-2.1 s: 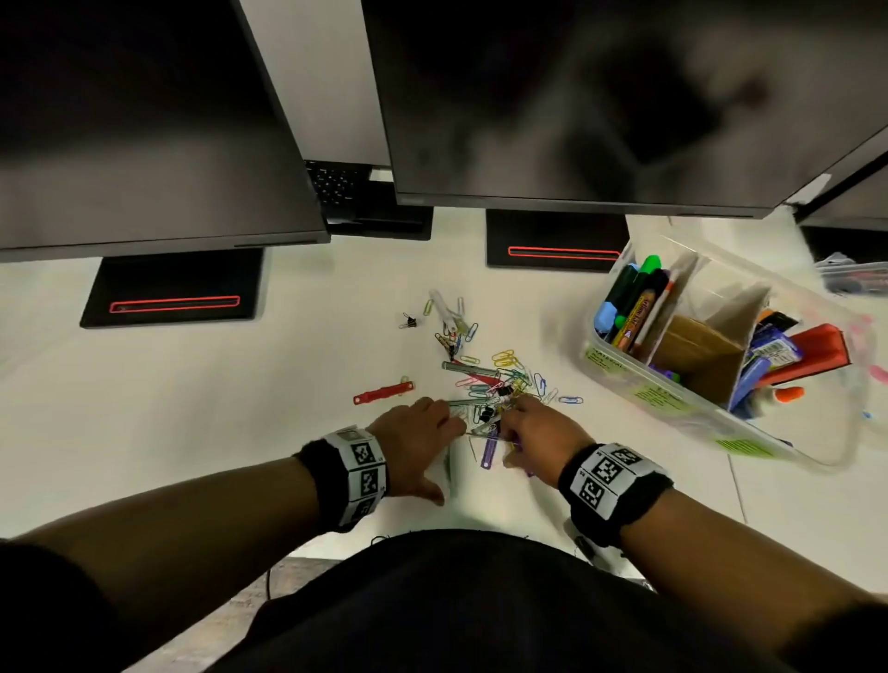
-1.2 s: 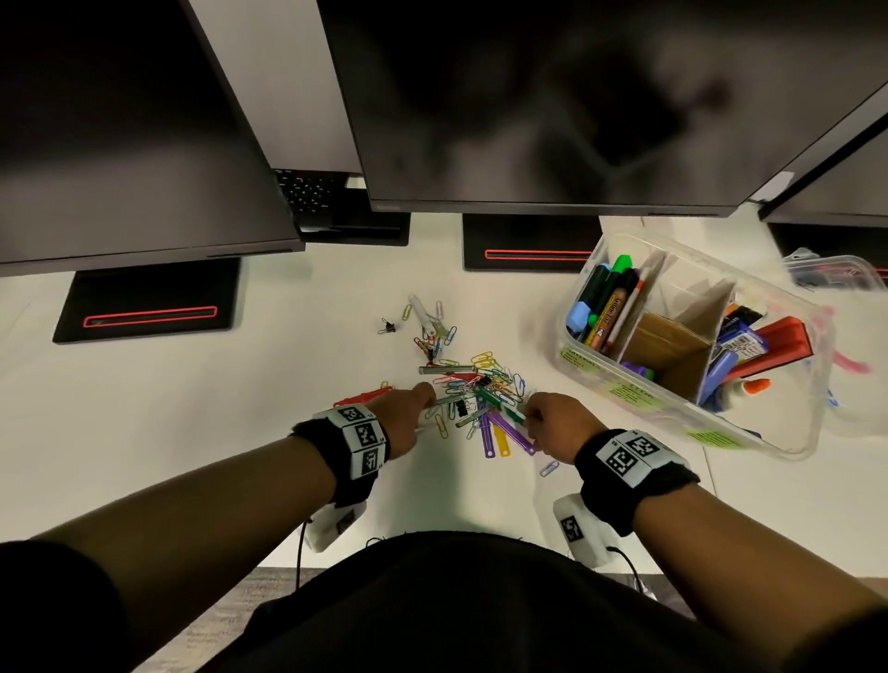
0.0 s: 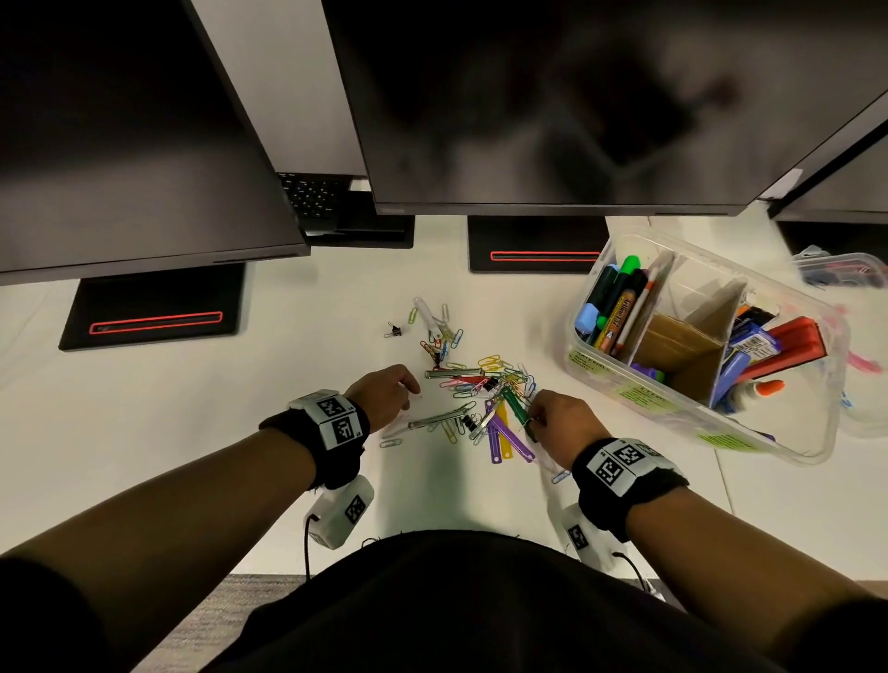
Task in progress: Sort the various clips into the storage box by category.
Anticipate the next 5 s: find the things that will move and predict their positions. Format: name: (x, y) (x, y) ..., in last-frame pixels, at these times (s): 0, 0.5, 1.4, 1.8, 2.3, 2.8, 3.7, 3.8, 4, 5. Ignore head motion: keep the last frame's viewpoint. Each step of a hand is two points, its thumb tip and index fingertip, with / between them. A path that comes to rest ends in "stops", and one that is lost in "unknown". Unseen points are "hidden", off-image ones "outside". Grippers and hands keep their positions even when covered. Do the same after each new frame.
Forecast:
red plastic fastener strip: (370, 403) (370, 403) (370, 403) (370, 403) (370, 403) (386, 403) (549, 325) (586, 311) (673, 290) hidden
bunch of green, yellow and purple fastener strips: (511, 425) (511, 425) (507, 417) (516, 405) (506, 409) (507, 414) (598, 356) (643, 341) (727, 300) (710, 309)
silver fastener strip: (437, 418) (437, 418) (448, 403) (408, 377) (360, 360) (387, 377) (554, 296) (594, 282) (685, 252) hidden
left hand: (397, 388)/(416, 394) (427, 406)/(425, 400) (428, 401)/(434, 393) (399, 368)/(403, 380) (381, 384)/(362, 377) (380, 395)/(373, 397) (554, 312)/(540, 322) (588, 296)/(578, 313) (672, 278)/(659, 293) (698, 273)/(686, 292)
right hand: (537, 419)/(531, 414) (554, 381)/(543, 390) (510, 416)/(516, 411) (528, 410)/(524, 414) (497, 409)/(514, 422) (510, 427)/(521, 429) (599, 376)/(607, 391) (636, 357)/(653, 376) (711, 312)/(729, 324) (697, 293)/(695, 293)

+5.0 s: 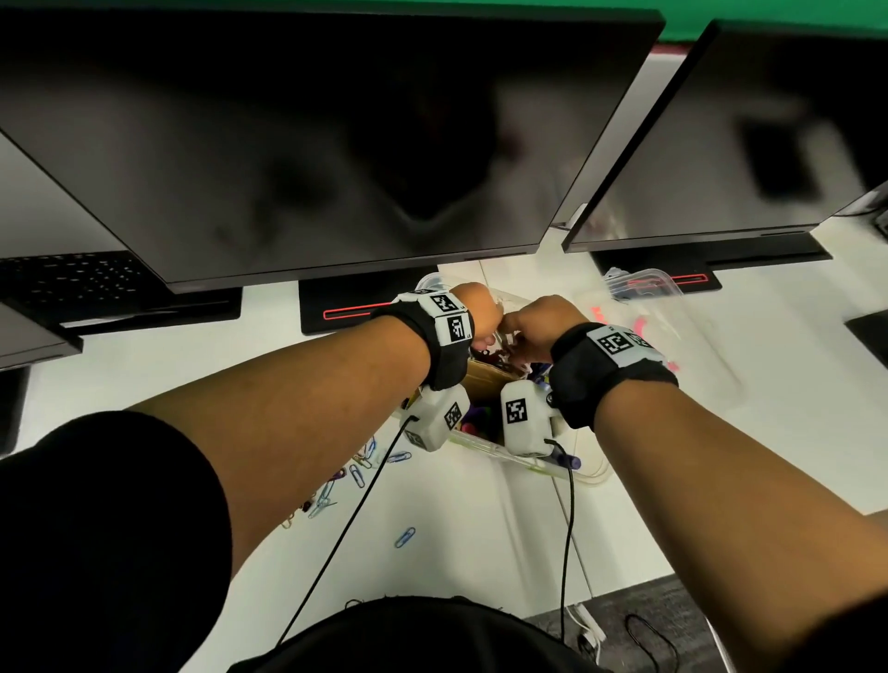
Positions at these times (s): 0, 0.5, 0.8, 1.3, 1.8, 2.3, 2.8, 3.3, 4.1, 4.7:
dark red fastener strip: (297, 449) (297, 449) (297, 449) (297, 449) (301, 458) (219, 450) (195, 444) (220, 397) (484, 341) hidden
purple plastic fastener strip: (291, 500) (291, 500) (291, 500) (291, 500) (294, 472) (250, 408) (219, 382) (217, 364) (512, 348) hidden
left hand: (496, 314)/(494, 331) (421, 314)/(442, 311) (296, 362)/(312, 362) (281, 450)/(290, 434) (283, 455)/(282, 451) (206, 448)/(213, 448) (175, 449)/(193, 457) (206, 405)/(222, 410) (465, 354)/(485, 338) (426, 331)/(441, 323)
right hand: (493, 334)/(497, 333) (482, 330)/(474, 325) (343, 405)/(330, 413) (330, 475)/(325, 470) (338, 466)/(333, 472) (293, 418)/(295, 423) (245, 399)/(269, 384) (265, 384)/(256, 395) (523, 370)/(512, 377) (479, 355)/(471, 350)

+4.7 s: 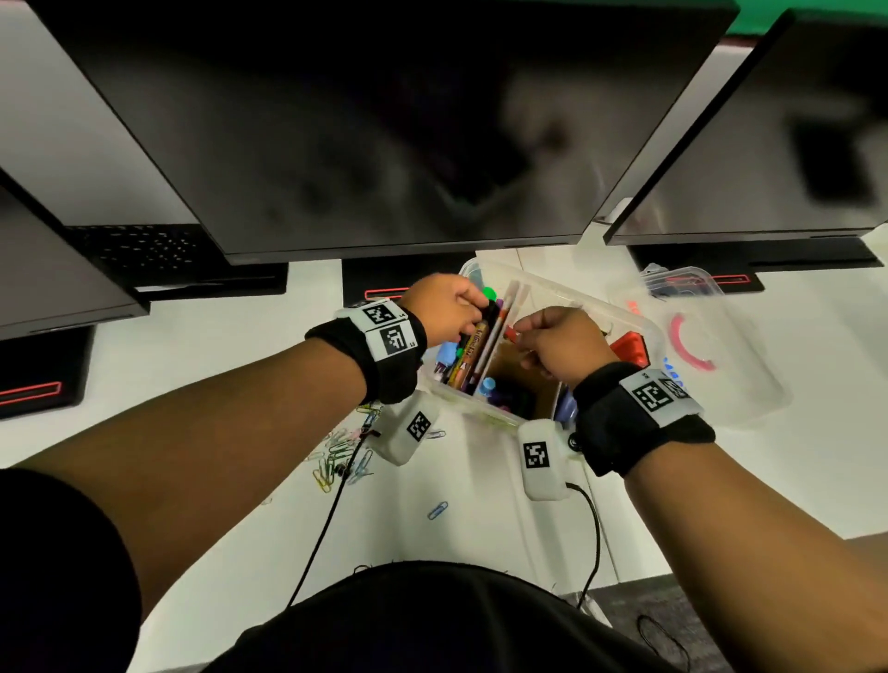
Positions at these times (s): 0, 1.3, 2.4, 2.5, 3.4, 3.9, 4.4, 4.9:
bunch of colored paper clips and binder clips: (343, 455) (343, 455) (343, 436) (345, 440) (345, 449) (351, 431) (365, 350) (524, 284)
left hand: (470, 312)/(484, 305) (322, 459)/(316, 450) (292, 391)/(286, 348) (299, 395)/(297, 356) (319, 492)/(315, 416) (325, 425)/(331, 419) (341, 354)/(353, 347) (517, 283)/(524, 271)
right hand: (521, 338)/(514, 333) (355, 466)/(377, 448) (343, 392)/(322, 349) (335, 405)/(315, 361) (345, 479)/(347, 413) (351, 423)/(345, 420) (355, 356)/(354, 357) (528, 287)/(522, 283)

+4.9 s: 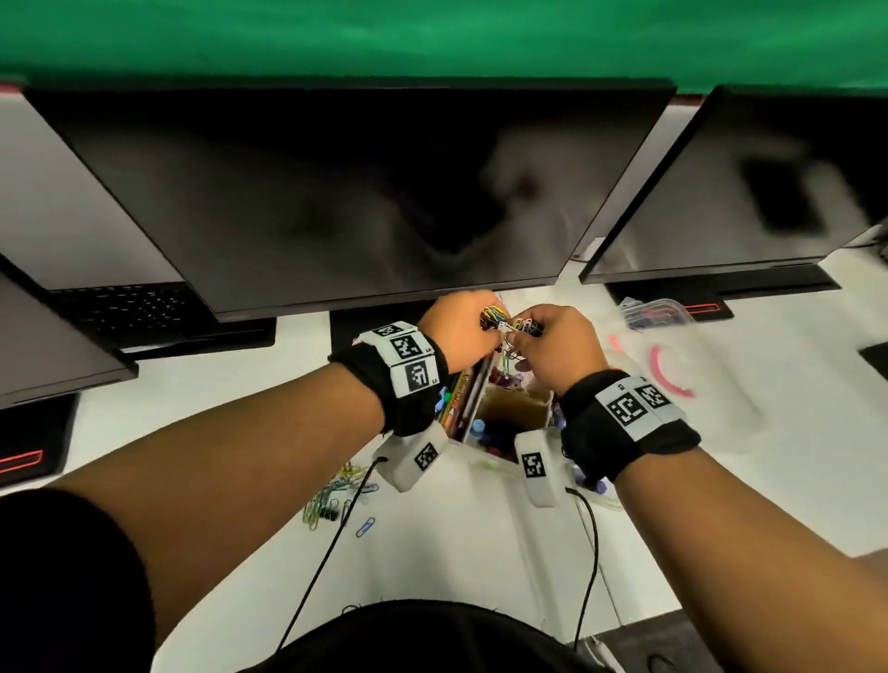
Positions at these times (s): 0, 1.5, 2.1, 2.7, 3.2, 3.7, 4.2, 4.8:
bunch of colored paper clips and binder clips: (508, 326) (330, 490) (333, 474) (331, 482) (335, 418) (485, 335) (514, 379) (514, 379)
left hand: (500, 330)/(506, 317) (310, 533)/(300, 462) (312, 496)/(309, 448) (323, 479)/(321, 474) (336, 432)/(334, 415) (485, 355)/(484, 337) (485, 357)/(505, 337) (321, 464)/(323, 429)
right hand: (511, 332)/(505, 329) (355, 549)/(355, 462) (324, 516)/(337, 440) (336, 484)/(336, 480) (351, 415)/(353, 426) (499, 343)/(497, 351) (539, 352)/(530, 346) (352, 462)/(354, 444)

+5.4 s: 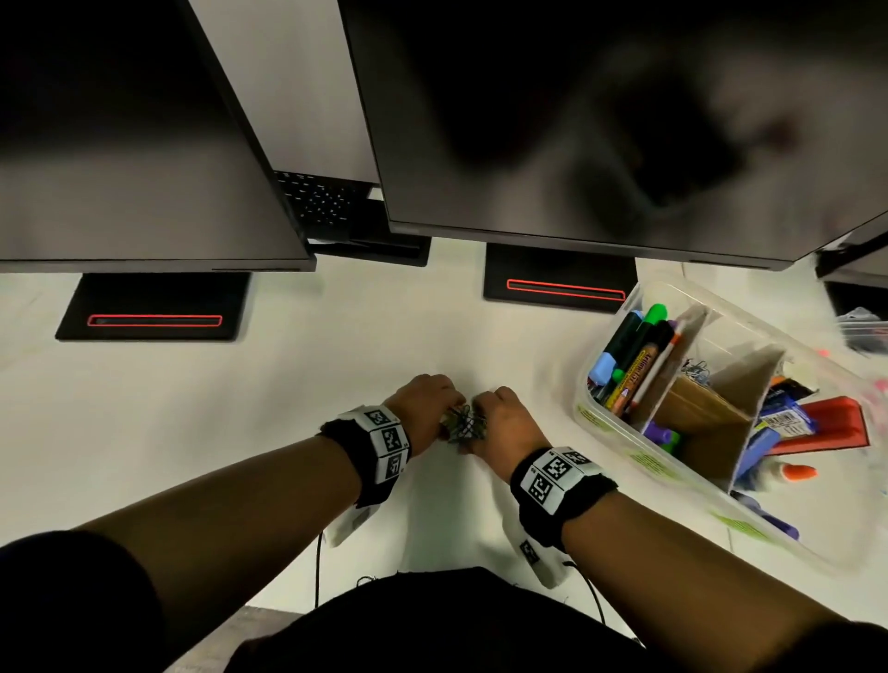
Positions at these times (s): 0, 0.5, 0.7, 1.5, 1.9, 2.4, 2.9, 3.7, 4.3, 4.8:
bunch of colored paper clips and binder clips: (462, 420) (462, 424) (464, 424) (614, 326) (726, 350) (477, 442) (477, 442) (471, 441) (474, 449) (562, 359)
left hand: (451, 421)/(463, 397) (460, 422)/(455, 416) (462, 424)/(456, 418) (611, 335)/(617, 324) (727, 359)/(735, 345) (660, 338)/(684, 333) (469, 431)/(456, 394) (465, 431)/(456, 433) (464, 444)/(467, 444) (564, 358)/(575, 358)
right hand: (457, 450)/(472, 411) (466, 428)/(470, 424) (467, 428)/(469, 424) (637, 328)/(624, 333) (749, 359)/(742, 353) (719, 362)/(694, 352) (503, 434)/(491, 410) (473, 443)/(478, 432) (480, 453)/(483, 444) (589, 372)/(586, 375)

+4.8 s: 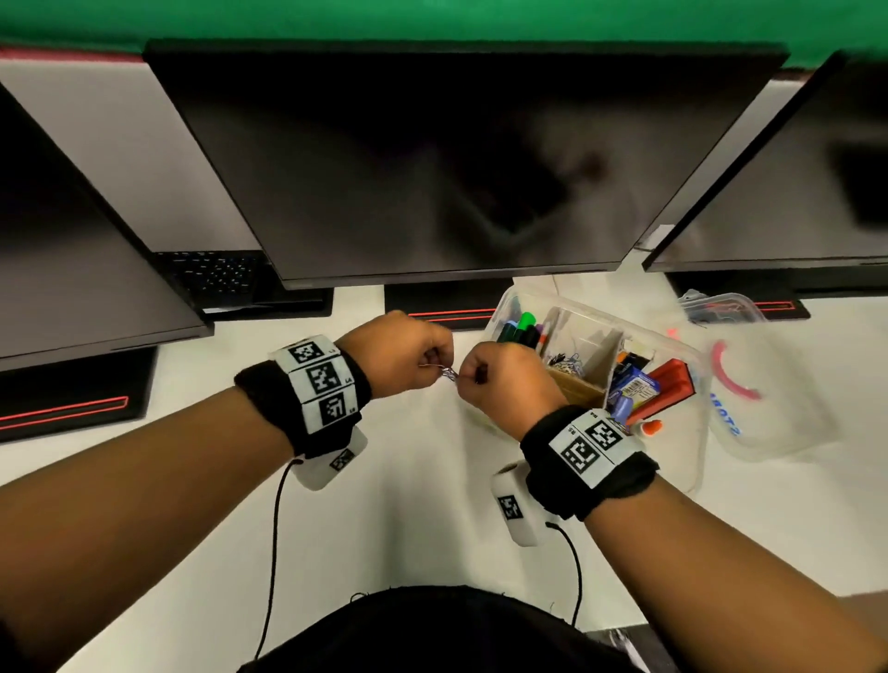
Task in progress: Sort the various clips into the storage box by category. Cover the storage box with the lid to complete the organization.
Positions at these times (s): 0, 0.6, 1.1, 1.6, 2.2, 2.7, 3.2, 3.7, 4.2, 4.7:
clear plastic storage box: (594, 382) (594, 382) (594, 382) (535, 378) (448, 374) stops
clear lid with pink handle: (756, 375) (756, 375) (756, 375) (756, 375) (756, 375) (751, 375) (709, 402) (626, 361) (578, 283) (438, 315)
bunch of colored paper clips and binder clips: (447, 370) (578, 341) (429, 356) (429, 356) (429, 356) (429, 356) (429, 356) (429, 356) (429, 356) hidden
left hand: (439, 367)/(449, 366) (575, 334)/(586, 326) (499, 341)/(518, 317) (438, 390)/(456, 337) (357, 390)/(356, 334) (374, 382)/(366, 339) (378, 384)/(370, 345) (388, 387)/(374, 346) (365, 352)/(366, 308) (316, 302)/(309, 292)
right hand: (463, 376)/(462, 379) (593, 340)/(592, 345) (676, 358)/(676, 343) (620, 369)/(628, 363) (547, 341)/(554, 321) (675, 426)/(694, 412) (660, 439)/(665, 427) (613, 404)/(609, 372) (643, 254)/(619, 236) (529, 202)/(543, 202)

